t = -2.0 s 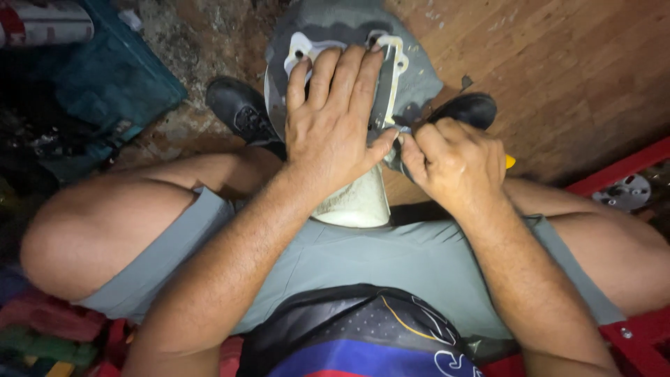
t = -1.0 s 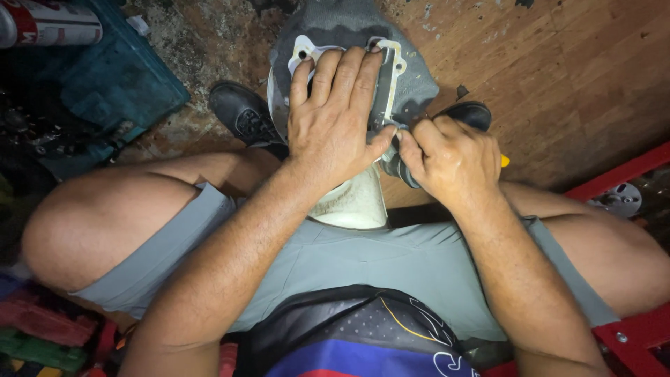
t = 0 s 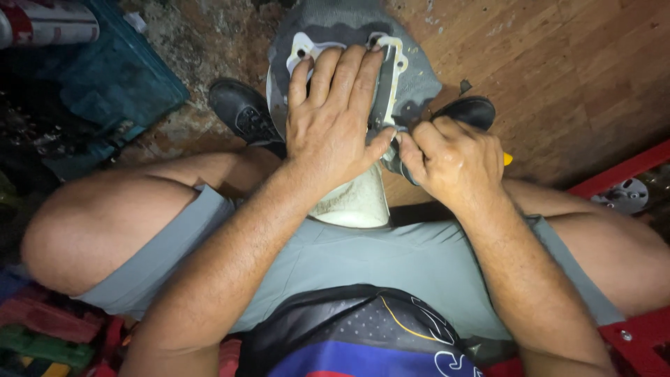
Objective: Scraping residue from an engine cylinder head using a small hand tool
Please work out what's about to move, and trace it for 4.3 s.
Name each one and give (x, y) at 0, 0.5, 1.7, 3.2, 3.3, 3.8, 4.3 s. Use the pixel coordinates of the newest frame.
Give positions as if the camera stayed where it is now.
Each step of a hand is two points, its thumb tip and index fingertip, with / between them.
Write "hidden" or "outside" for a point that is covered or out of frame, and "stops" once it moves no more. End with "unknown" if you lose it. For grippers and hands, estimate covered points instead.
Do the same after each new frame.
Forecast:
yellow utility knife: (450, 143) (449, 142) (453, 137) (459, 135) stops
left hand: (389, 129)/(374, 50) (391, 124)/(375, 50) (394, 120)/(371, 48) (401, 121)/(373, 44) (402, 116)/(372, 45) stops
right hand: (410, 132)/(430, 144) (411, 126)/(428, 137) (415, 119)/(434, 136) (418, 125)/(439, 137) (419, 117)/(437, 133) stops

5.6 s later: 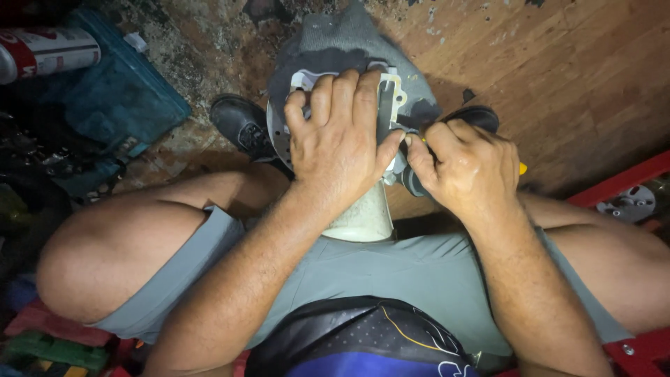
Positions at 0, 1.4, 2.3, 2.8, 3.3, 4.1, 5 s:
yellow utility knife: (461, 149) (458, 149) (459, 142) (461, 138) (473, 144) (509, 150) (488, 162)
silver engine cylinder block: (345, 124) (344, 126) (345, 130) (347, 130) (348, 146) (333, 171) (333, 221)
left hand: (399, 134)/(369, 69) (400, 131)/(370, 75) (395, 121)/(370, 85) (399, 119)/(373, 85) (402, 138)/(377, 96) (381, 184)/(375, 167) (257, 107)/(276, 125)
right hand: (419, 135)/(440, 146) (419, 135)/(441, 147) (417, 124)/(438, 137) (421, 121)/(442, 134) (426, 129)/(449, 133) (474, 134)/(505, 112) (467, 158)/(498, 167)

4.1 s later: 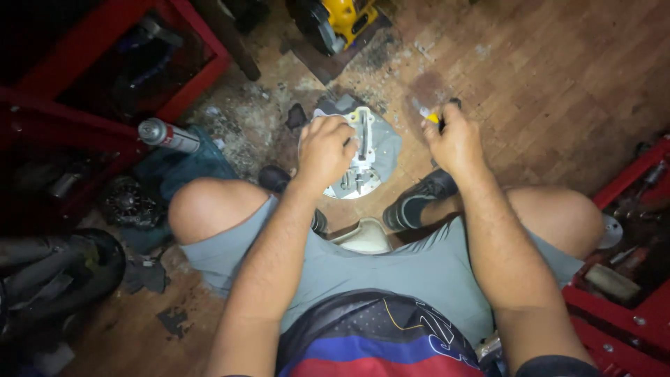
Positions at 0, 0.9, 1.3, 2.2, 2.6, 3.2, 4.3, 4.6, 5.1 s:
yellow utility knife: (440, 121) (425, 120) (433, 132) (426, 156) (427, 167) (415, 160) stops
silver engine cylinder block: (345, 141) (347, 160) (350, 159) (344, 147) (345, 139) (357, 142) stops
left hand: (375, 157)/(370, 149) (313, 86)/(317, 103) (346, 156)/(317, 114) (354, 181)/(371, 138) (384, 175)/(359, 117) (377, 170)/(360, 116) (377, 174)/(364, 121) stops
right hand: (419, 115)/(431, 103) (415, 122)/(430, 120) (425, 134)/(423, 122) (403, 161)/(404, 154) (406, 172)/(410, 165) (387, 161)/(394, 160) stops

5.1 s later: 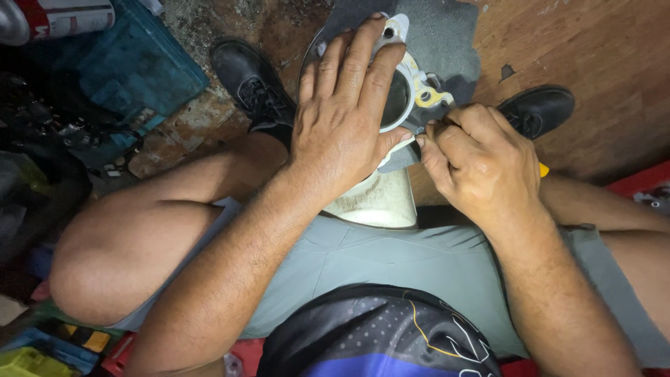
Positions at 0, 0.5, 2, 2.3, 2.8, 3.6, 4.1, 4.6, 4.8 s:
yellow utility knife: (477, 150) (470, 157) (468, 159) (467, 161) (465, 160) (458, 157) stops
left hand: (405, 132)/(396, 46) (404, 126)/(395, 47) (401, 127)/(393, 50) (399, 129)/(394, 48) (392, 139)/(400, 44) stops
right hand: (429, 134)/(443, 141) (426, 134)/(437, 128) (422, 134)/(433, 133) (422, 134)/(431, 136) (419, 141)/(430, 143) (410, 139)/(421, 144) stops

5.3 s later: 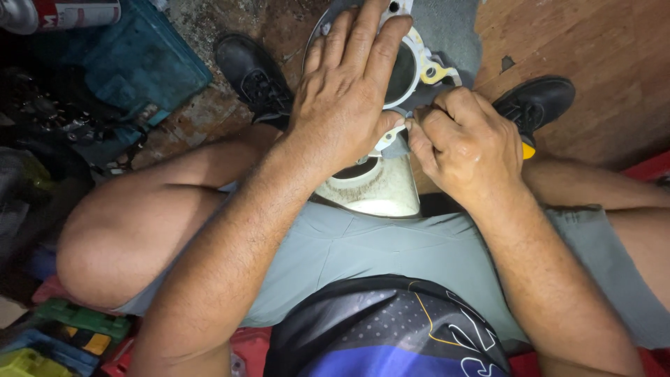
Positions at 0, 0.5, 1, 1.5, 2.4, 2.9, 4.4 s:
yellow utility knife: (467, 133) (465, 135) (467, 134) (462, 139) (454, 140) stops
left hand: (393, 117)/(401, 22) (393, 115)/(402, 22) (393, 117)/(399, 21) (399, 113)/(397, 22) (378, 130)/(412, 23) (385, 129)/(397, 14) (385, 123)/(400, 17)

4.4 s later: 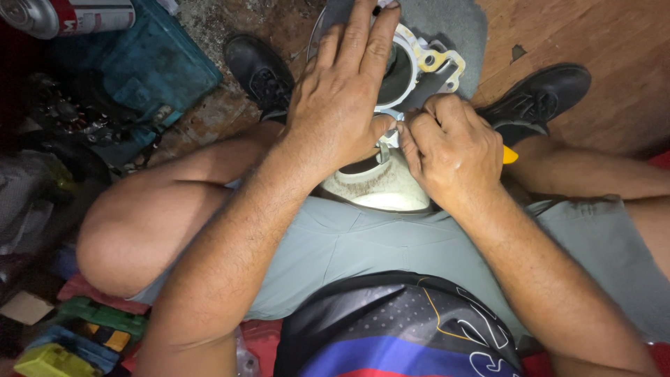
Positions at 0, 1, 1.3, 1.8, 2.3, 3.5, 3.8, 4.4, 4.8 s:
yellow utility knife: (450, 135) (459, 139) (489, 127) (538, 135) (501, 135) (496, 128) stops
silver engine cylinder block: (387, 68) (386, 65) (385, 68) (373, 78) (377, 63) stops
left hand: (383, 119)/(389, 10) (390, 111)/(385, 8) (388, 108)/(385, 9) (364, 109)/(393, 24) (432, 117)/(414, 17) (434, 107)/(419, 17) stops
right hand: (406, 119)/(421, 125) (417, 117)/(428, 122) (446, 106)/(462, 106) (495, 127)/(512, 118) (456, 124)/(480, 132) (452, 113)/(474, 126) (451, 116)/(471, 131) (450, 112)/(472, 125) (451, 113)/(472, 125)

